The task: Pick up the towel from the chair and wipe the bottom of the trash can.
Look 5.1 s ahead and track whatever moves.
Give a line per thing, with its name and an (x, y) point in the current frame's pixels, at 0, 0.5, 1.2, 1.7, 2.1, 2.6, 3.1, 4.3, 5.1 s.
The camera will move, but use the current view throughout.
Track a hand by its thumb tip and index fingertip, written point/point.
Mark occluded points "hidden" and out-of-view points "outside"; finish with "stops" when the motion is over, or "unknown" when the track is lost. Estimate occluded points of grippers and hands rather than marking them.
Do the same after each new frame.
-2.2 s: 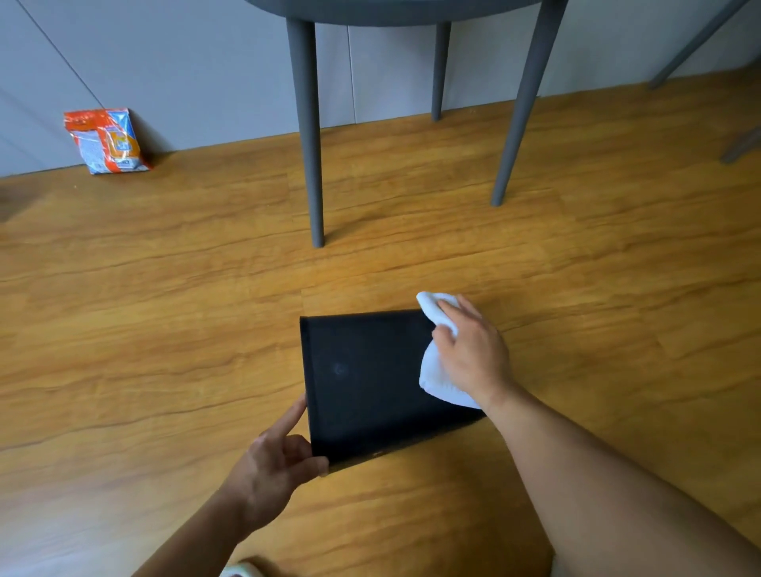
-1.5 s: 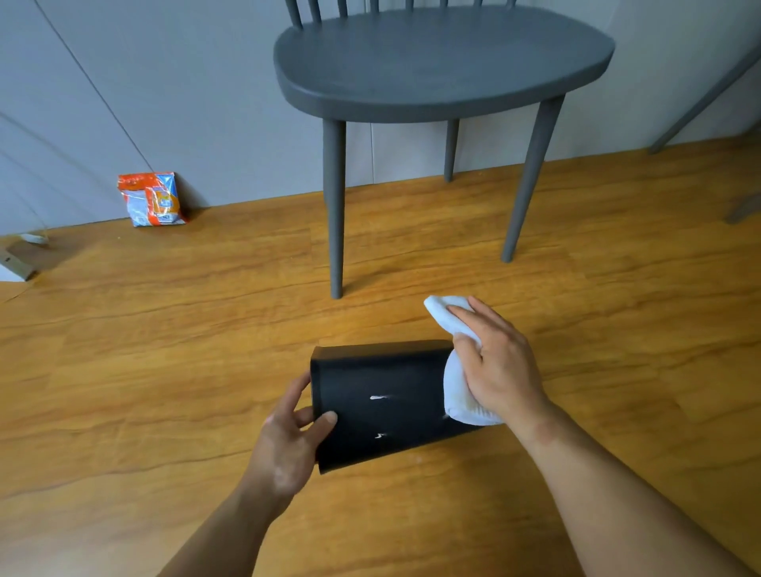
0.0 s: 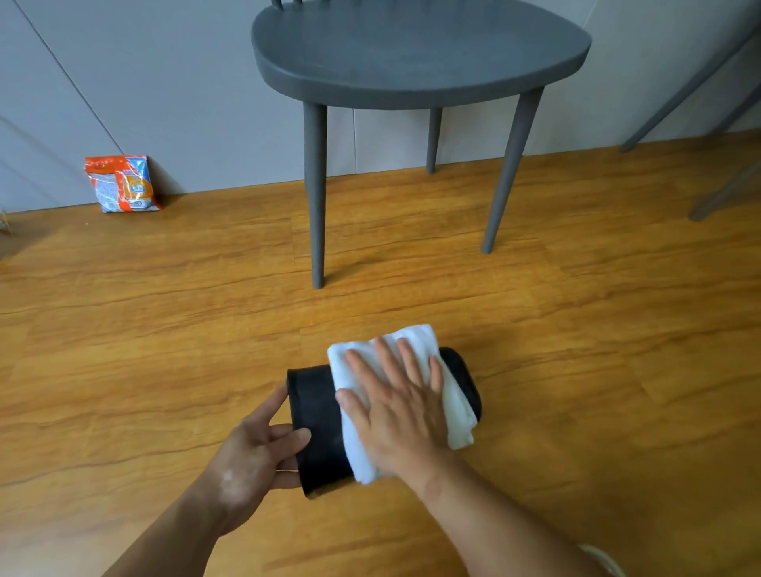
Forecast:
black trash can: (383, 419) (386, 418) (385, 418) (380, 411) (380, 411) (390, 414) (393, 418) (408, 428) (412, 420)
white towel: (398, 400) (367, 418) (405, 401) (438, 390) (414, 391) (375, 406) (372, 400) (446, 420) (485, 404)
left hand: (310, 434)/(297, 379) (311, 438)/(305, 383) (311, 431)/(308, 375) (308, 427)/(294, 374) (309, 428)/(296, 377) (311, 433)/(301, 382) (315, 439)/(309, 388) (335, 442)/(324, 392) (332, 433)/(321, 386)
right hand: (345, 389)/(351, 349) (308, 418)/(314, 379) (335, 401)/(352, 353) (390, 369)/(396, 332) (371, 377)/(369, 338) (322, 399)/(319, 360) (306, 383)/(317, 354) (375, 388)/(368, 350) (443, 354)/(442, 336)

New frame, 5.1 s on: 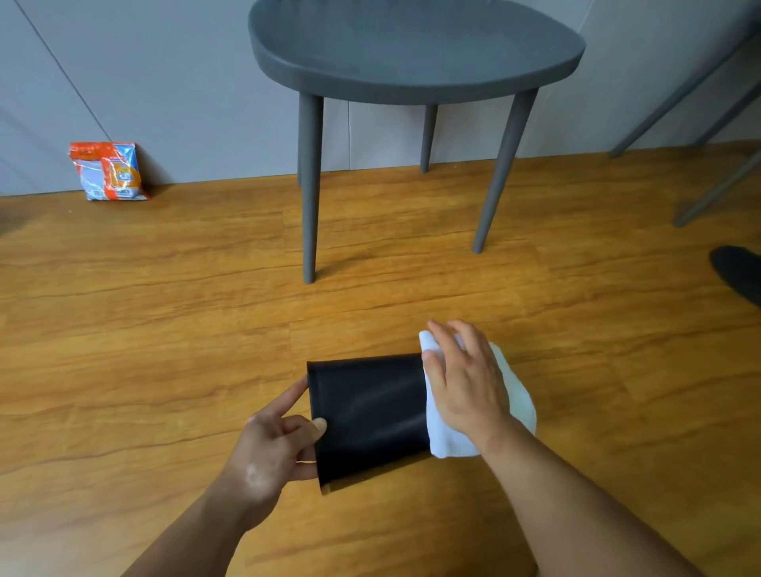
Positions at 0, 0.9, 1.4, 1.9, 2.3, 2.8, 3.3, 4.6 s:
black trash can: (402, 414) (397, 411) (380, 413) (397, 410) (375, 408) (382, 404) (380, 400) (371, 407)
white towel: (473, 399) (465, 408) (432, 405) (378, 412) (423, 384) (450, 392) (397, 413) (446, 392)
left hand: (321, 426)/(311, 378) (316, 423)/(305, 374) (316, 425)/(306, 374) (318, 436)/(316, 383) (314, 426)/(298, 378) (315, 422)/(299, 375) (315, 421)/(308, 373) (295, 401)/(296, 355)
right hand: (434, 348)/(433, 331) (430, 387)/(438, 355) (389, 399)/(395, 358) (310, 403)/(312, 363) (363, 352)/(361, 341) (413, 373)/(419, 341) (352, 465)/(353, 402) (441, 373)/(440, 330)

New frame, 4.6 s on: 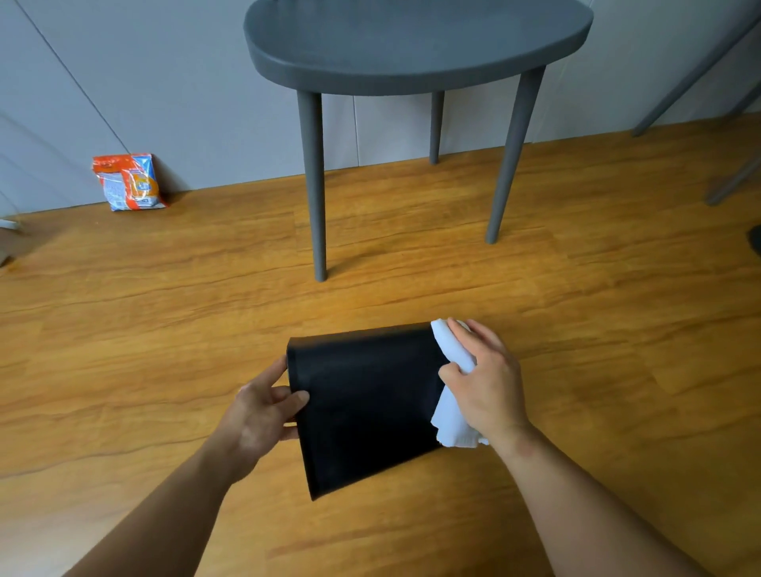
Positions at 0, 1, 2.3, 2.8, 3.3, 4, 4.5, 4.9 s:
black trash can: (380, 402) (349, 422) (356, 416) stops
white towel: (457, 387) (398, 379) (403, 391) (404, 394) (403, 391) (351, 405) stops
left hand: (305, 397)/(305, 353) (293, 439)/(271, 390) (279, 417)/(267, 373) (367, 395)/(346, 380) (362, 397)/(362, 384) (301, 382)/(274, 368) (297, 376)/(277, 368) (292, 375)/(291, 363)
right hand: (452, 367)/(449, 323) (354, 374)/(353, 340) (358, 388)/(361, 346) (424, 380)/(453, 362) (425, 386)/(437, 373) (383, 393)/(395, 361) (374, 355)/(381, 322) (369, 357)/(355, 329)

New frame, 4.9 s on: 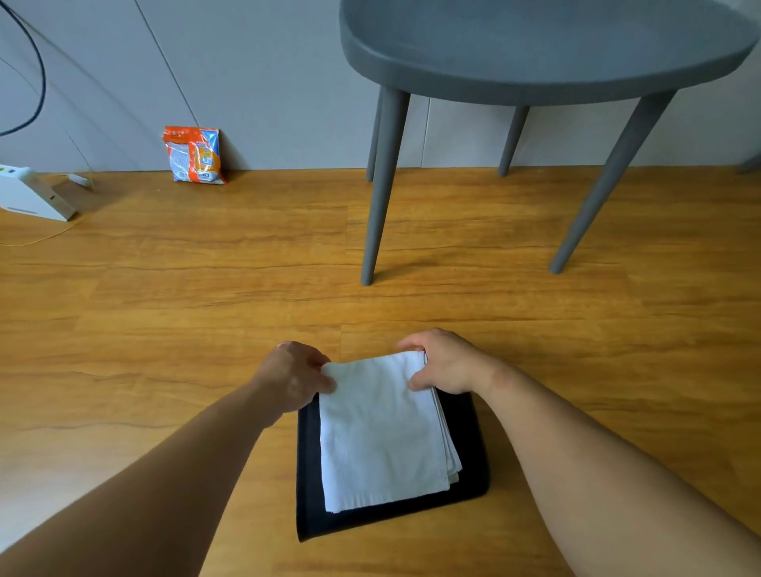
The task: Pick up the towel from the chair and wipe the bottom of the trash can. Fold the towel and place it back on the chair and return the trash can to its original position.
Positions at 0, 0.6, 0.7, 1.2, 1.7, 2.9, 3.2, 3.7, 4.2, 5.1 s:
white towel: (384, 431) (385, 430) (386, 435) (381, 449) (383, 449) (406, 365) (426, 306) outside (475, 34) (477, 31)
left hand: (327, 391)/(328, 376) (335, 423)/(334, 407) (339, 449)/(349, 426) (323, 548)/(339, 461) (334, 546)/(349, 457) (354, 382)/(362, 353) (376, 314)/(371, 297) outside outside/(404, 16) (235, 361)/(247, 398)
right hand: (410, 386)/(398, 349) (435, 391)/(422, 388) (446, 413)/(428, 407) (437, 465)/(424, 444) (434, 457)/(416, 406) (469, 366)/(456, 329) (497, 308)/(482, 272) outside (542, 16)/(543, 14) (366, 300)/(379, 281)

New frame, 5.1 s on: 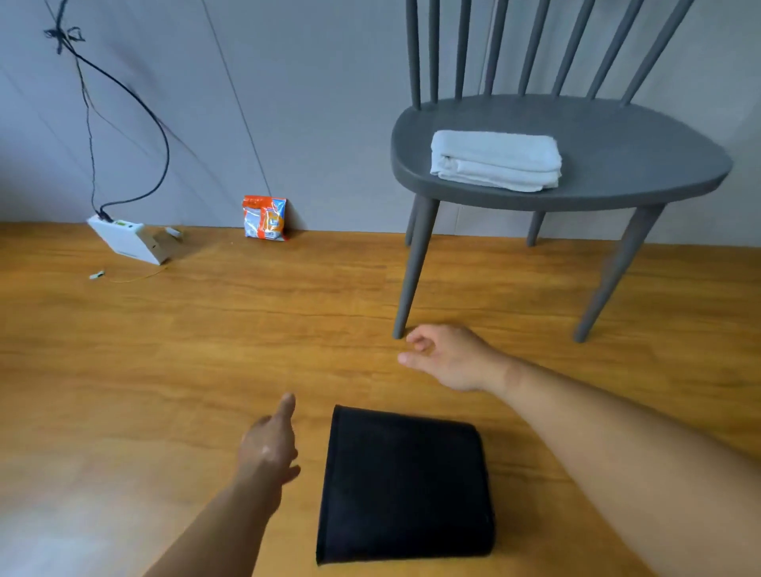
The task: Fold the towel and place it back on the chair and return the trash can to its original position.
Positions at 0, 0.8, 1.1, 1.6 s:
black trash can: (404, 485) (368, 449) (301, 371) (298, 324)
left hand: (288, 396)/(291, 429) (242, 445)/(264, 479) (206, 328)/(243, 356) (233, 268)/(252, 289)
right hand: (395, 356)/(407, 340) (339, 362)/(357, 360) (347, 303)/(352, 299) (361, 299)/(366, 292)

